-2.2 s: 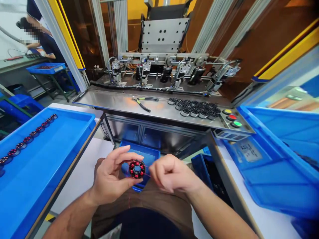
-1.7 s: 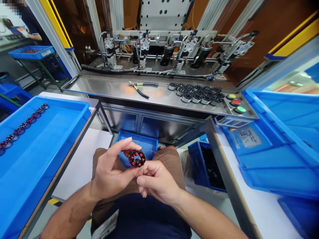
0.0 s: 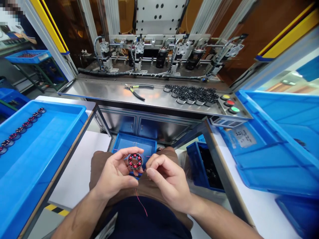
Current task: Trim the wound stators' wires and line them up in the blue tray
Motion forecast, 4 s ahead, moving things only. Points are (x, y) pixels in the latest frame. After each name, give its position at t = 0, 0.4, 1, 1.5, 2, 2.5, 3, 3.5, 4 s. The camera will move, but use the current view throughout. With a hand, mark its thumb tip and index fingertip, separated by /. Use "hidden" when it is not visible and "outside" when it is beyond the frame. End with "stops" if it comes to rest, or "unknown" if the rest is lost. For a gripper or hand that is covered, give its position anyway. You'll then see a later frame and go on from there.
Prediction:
stator wound with red wire: (135, 161) (135, 172) (134, 170) (132, 165) (133, 172) (135, 176) (141, 185) (138, 173) (138, 172)
left hand: (141, 182)/(139, 152) (140, 180)/(136, 162) (139, 179)/(135, 162) (139, 174)/(133, 157) (139, 179)/(137, 160) (142, 183)/(139, 163) (149, 203)/(149, 174) (145, 190)/(143, 162) (152, 186)/(136, 163)
right hand: (149, 169)/(152, 176) (145, 173)/(147, 174) (144, 161)/(145, 168) (144, 168)/(144, 174) (151, 171)/(148, 177) (150, 182)/(146, 186) (153, 212)/(139, 186) (152, 180)/(145, 184) (153, 174)/(148, 178)

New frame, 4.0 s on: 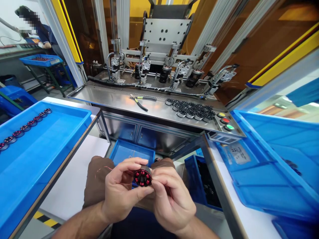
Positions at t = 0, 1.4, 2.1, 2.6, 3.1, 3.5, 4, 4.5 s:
stator wound with red wire: (143, 177) (144, 172) (143, 176) (145, 182) (145, 179) (143, 180) (143, 172) (142, 168)
left hand: (154, 192)/(142, 167) (144, 186)/(143, 171) (142, 185)/(142, 170) (142, 187)/(150, 180) (145, 191)/(148, 171) (131, 183)/(138, 161) (138, 185)/(134, 161) (143, 182)/(144, 164)
right hand: (156, 180)/(151, 182) (158, 174)/(154, 182) (151, 167)/(150, 181) (158, 188)/(153, 188) (154, 186)/(151, 181) (156, 177)/(152, 182) (158, 167)/(154, 173) (158, 167)/(155, 175)

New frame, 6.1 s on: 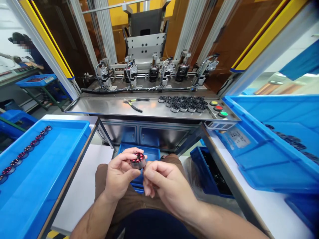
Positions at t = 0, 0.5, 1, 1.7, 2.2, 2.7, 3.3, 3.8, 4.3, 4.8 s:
stator wound with red wire: (138, 161) (144, 167) (143, 167) (145, 172) (144, 176) (126, 166) (115, 164) (121, 164) (131, 165) (131, 168)
green and black wire cutters: (135, 103) (135, 103) (135, 103) (135, 103) (135, 103) (135, 103) (132, 104) (155, 133) (151, 186) (152, 186)
left hand: (140, 173)/(136, 159) (143, 185)/(135, 152) (148, 177)/(145, 159) (148, 181)/(147, 162) (143, 181)/(148, 169) (129, 175)/(125, 160) (116, 173)/(114, 167) (123, 174)/(120, 163) (133, 173)/(131, 162) (133, 178)/(131, 167)
right hand: (144, 169)/(148, 184) (148, 171)/(139, 166) (151, 180)/(148, 165) (163, 158)/(165, 168) (156, 185)/(152, 184) (137, 113)/(137, 104) (132, 109)/(133, 104) (156, 138)/(147, 130) (150, 201)/(142, 172) (152, 198)/(141, 173)

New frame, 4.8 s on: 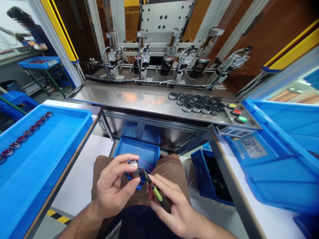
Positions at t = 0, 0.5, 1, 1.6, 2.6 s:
stator wound with red wire: (135, 169) (136, 173) (140, 178) (138, 175) (138, 174)
green and black wire cutters: (155, 189) (155, 190) (156, 191) (159, 179) (159, 197)
left hand: (135, 179)/(136, 169) (136, 184)/(140, 174) (140, 187)/(139, 171) (139, 184)/(136, 166) (132, 178)/(134, 168)
right hand: (154, 201)/(145, 175) (156, 198)/(145, 175) (156, 201)/(146, 175) (161, 192)/(151, 167) (167, 222)/(152, 184)

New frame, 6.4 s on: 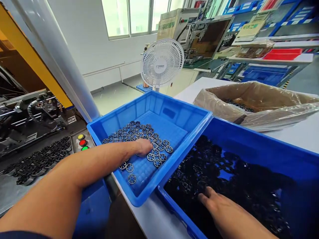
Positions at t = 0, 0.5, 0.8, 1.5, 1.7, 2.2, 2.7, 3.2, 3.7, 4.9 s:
bare metal stator core: hidden (145, 146) outside outside outside outside outside outside outside outside
right hand: (228, 216)/(196, 200) (221, 217)/(204, 208) (211, 202)/(201, 205) outside outside outside outside outside outside (171, 186)/(175, 183)

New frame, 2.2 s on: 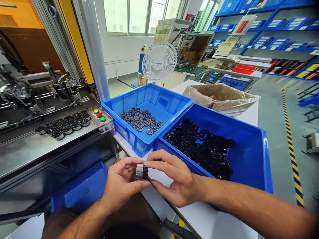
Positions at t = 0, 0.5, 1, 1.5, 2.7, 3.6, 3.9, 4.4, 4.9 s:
bare metal stator core: (140, 171) (140, 174) (140, 174) (142, 172) (123, 169) (139, 174) stops
black plastic insulator cap: (146, 173) (145, 175) (146, 175) (148, 175) hidden (134, 174) (134, 176) (135, 176) hidden
left hand: (151, 186)/(143, 162) (151, 193)/(143, 165) (151, 192)/(143, 165) (149, 184)/(147, 163) (115, 167)/(129, 157) (150, 190)/(142, 163) (149, 189)/(143, 164) (149, 190)/(143, 165) (145, 186)/(144, 159)
right hand: (153, 176)/(144, 166) (148, 184)/(144, 167) (149, 182)/(145, 170) (150, 183)/(148, 170) (165, 146)/(168, 145) (150, 187)/(149, 183) (150, 181)/(146, 174) (149, 182)/(144, 170) (149, 184)/(145, 162)

